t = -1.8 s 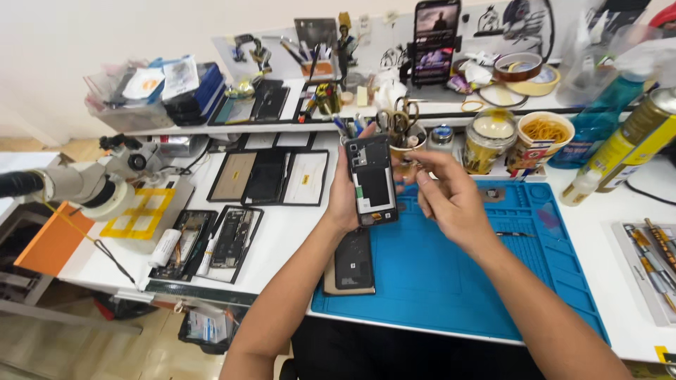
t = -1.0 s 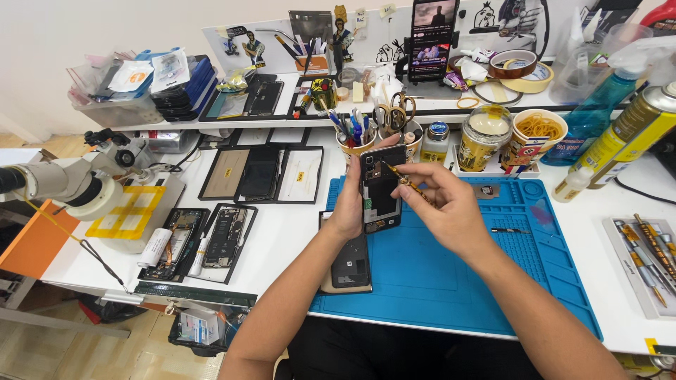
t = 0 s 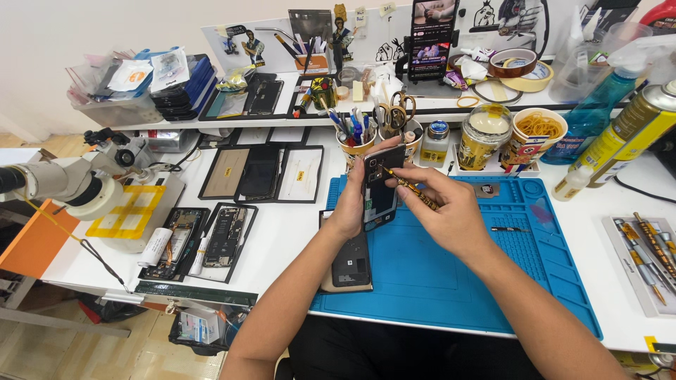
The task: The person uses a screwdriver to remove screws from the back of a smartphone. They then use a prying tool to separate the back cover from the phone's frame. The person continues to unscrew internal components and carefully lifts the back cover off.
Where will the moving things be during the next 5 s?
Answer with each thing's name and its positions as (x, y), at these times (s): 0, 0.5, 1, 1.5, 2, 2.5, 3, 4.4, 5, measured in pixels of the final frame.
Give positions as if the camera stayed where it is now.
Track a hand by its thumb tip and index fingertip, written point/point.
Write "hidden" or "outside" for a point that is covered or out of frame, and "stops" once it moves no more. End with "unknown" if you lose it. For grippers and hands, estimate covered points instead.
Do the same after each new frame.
black smartphone with exposed internals: (380, 188) (380, 186) (381, 165) (385, 161) (382, 148) (383, 161) (384, 164) (385, 169) (387, 169)
left hand: (359, 155)/(399, 138) (361, 156)/(398, 139) (379, 162)/(399, 135) (378, 158)/(400, 137) (375, 152)/(395, 137) (380, 161)/(401, 142) (382, 165)/(402, 146) stops
right hand: (403, 189)/(393, 171) (403, 188)/(393, 171) (406, 188)/(397, 173) (404, 183)/(395, 169) (399, 182)/(392, 178) (401, 196)/(398, 179) (406, 188)/(397, 187) (408, 184)/(401, 190) (404, 189)/(404, 182)

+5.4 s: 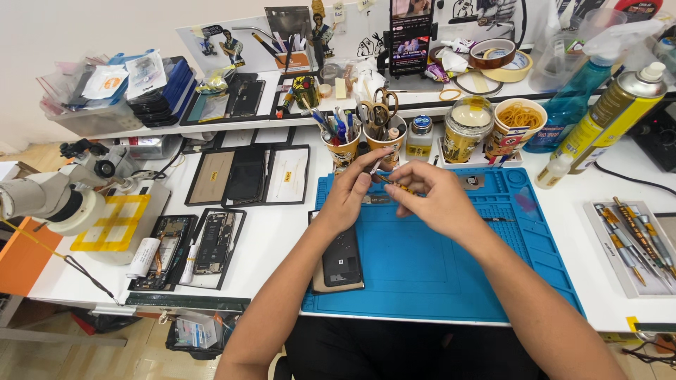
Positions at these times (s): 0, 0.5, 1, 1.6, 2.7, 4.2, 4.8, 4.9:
black smartphone with exposed internals: (373, 171) (373, 171) (372, 172) (344, 171) (309, 174) (393, 249) stops
gold and black precision screwdriver: (401, 188) (402, 186) (401, 187) (393, 185) hidden (418, 164) (423, 168) (422, 168)
left hand: (369, 168)/(390, 146) (369, 170)/(389, 145) (368, 170)/(389, 145) (360, 164)/(376, 139) (300, 141)/(336, 120) (412, 238)/(401, 199) (393, 215)/(387, 203) (391, 214)/(386, 204)
right hand: (391, 191)/(390, 182) (393, 189)/(388, 188) (392, 190)/(388, 188) (388, 187)/(386, 184) (365, 231)/(350, 229) (410, 166)/(400, 158) (403, 167)/(395, 152) (400, 168)/(394, 152)

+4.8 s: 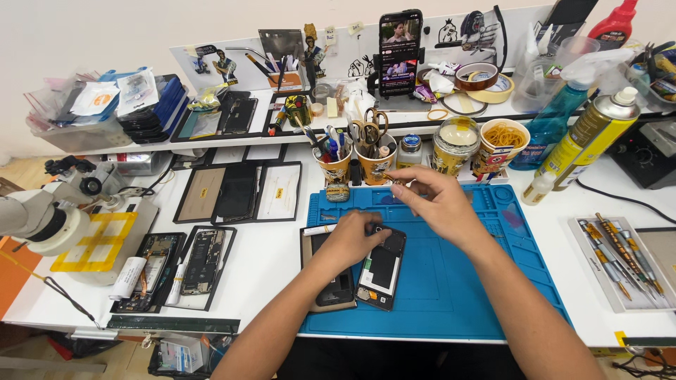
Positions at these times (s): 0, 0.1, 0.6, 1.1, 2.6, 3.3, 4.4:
black smartphone with exposed internals: (380, 268) (382, 269) (382, 268) (382, 268) (382, 268) (391, 261) (371, 198)
gold and black precision screwdriver: (414, 187) (413, 187) (402, 195) (396, 197) (413, 180) (427, 180) (467, 139)
left hand: (385, 232)/(379, 220) (383, 231)/(378, 221) (372, 194)/(360, 166) (363, 186)/(362, 178) (322, 256)/(320, 255) (401, 271)/(371, 242) (361, 178)/(376, 173)
right hand: (394, 186)/(386, 171) (392, 187)/(385, 171) (386, 191)/(376, 175) (383, 197)/(373, 183) (404, 177)/(398, 165) (413, 173)/(404, 173) (469, 138)/(454, 137)

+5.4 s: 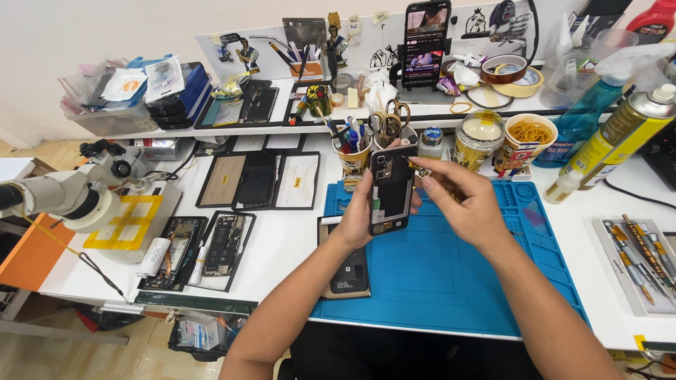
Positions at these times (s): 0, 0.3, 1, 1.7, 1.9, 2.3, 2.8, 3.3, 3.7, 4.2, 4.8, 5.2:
black smartphone with exposed internals: (391, 190) (390, 188) (394, 186) (395, 180) (395, 178) (371, 178) (374, 180) (372, 184) (371, 184) (370, 182) (369, 181) (376, 184)
gold and black precision screwdriver: (436, 179) (436, 186) (442, 187) (443, 189) (445, 189) (432, 181) (434, 200) (430, 201) (428, 201) (425, 199) (424, 198) (433, 196)
left hand: (366, 162)/(420, 171) (371, 169)/(401, 147) (382, 172)/(406, 144) (386, 173)/(407, 141) (386, 174)/(405, 143) (392, 180)/(399, 167) (403, 179)/(406, 161) (398, 180)/(403, 168) (398, 178)/(400, 159) (399, 182)/(402, 167) (403, 184)/(404, 166) (353, 162)/(398, 176)
right hand: (424, 178)/(414, 157) (420, 180)/(406, 162) (424, 179)/(410, 167) (423, 180)/(410, 167) (424, 177)/(410, 164) (440, 180)/(417, 161) (426, 189)/(406, 161) (423, 194)/(403, 167) (422, 196)/(402, 169) stops

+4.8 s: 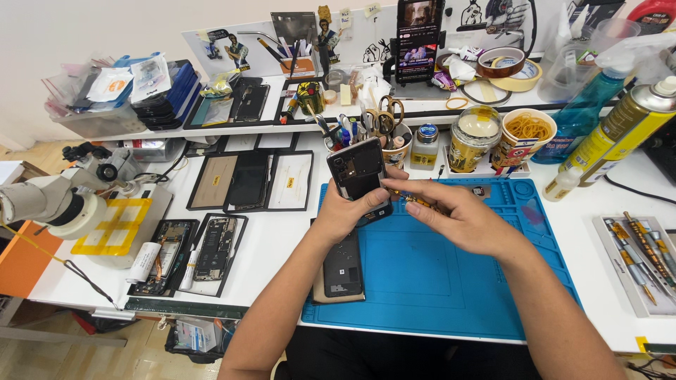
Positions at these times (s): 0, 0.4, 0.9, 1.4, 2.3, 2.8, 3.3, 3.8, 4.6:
black smartphone with exposed internals: (361, 183) (369, 185) (386, 189) (386, 190) (387, 189) (369, 181) (366, 181) (369, 183) (361, 178)
gold and black precision screwdriver: (418, 199) (427, 198) (436, 191) (434, 191) (434, 192) (435, 192) (433, 201) (419, 208) (412, 211)
left hand: (395, 186)/(397, 167) (344, 163)/(392, 175) (370, 169)/(406, 174) (369, 169)/(409, 178) (374, 171)/(405, 167) (391, 178)/(393, 175) (388, 174)/(391, 166) (387, 184)/(399, 166) (389, 196)/(392, 165)
right hand: (414, 201)/(395, 174) (412, 199)/(395, 174) (420, 186)/(405, 168) (418, 188)/(403, 168) (415, 187)/(401, 168) (423, 190)/(405, 166) (418, 196)/(392, 177) (421, 210)/(391, 196) (421, 208)/(388, 198)

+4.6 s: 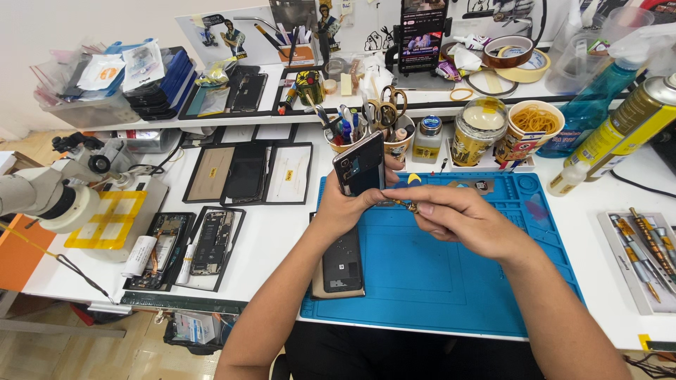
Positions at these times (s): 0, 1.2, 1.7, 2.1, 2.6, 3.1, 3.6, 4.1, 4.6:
black smartphone with exposed internals: (362, 172) (360, 172) (374, 176) (386, 179) (387, 178) (387, 179) (384, 175) (384, 170) (384, 170)
gold and black precision screwdriver: (414, 206) (415, 206) (417, 195) (438, 187) (437, 186) (438, 187) (434, 184) (416, 175) (421, 178)
left hand: (391, 191)/(395, 159) (391, 190)/(393, 158) (397, 191)/(400, 163) (402, 181)/(407, 162) (404, 186)/(403, 156) (406, 189)/(404, 154) (410, 192)/(397, 148) (387, 175)/(397, 132) (388, 173)/(400, 130)
right hand: (423, 203)/(389, 192) (422, 202)/(389, 189) (422, 196)/(396, 179) (421, 180)/(403, 158) (422, 178)/(403, 158) (422, 178)/(404, 159) (425, 183)/(411, 162) (419, 167)/(409, 176) (412, 184)/(408, 172)

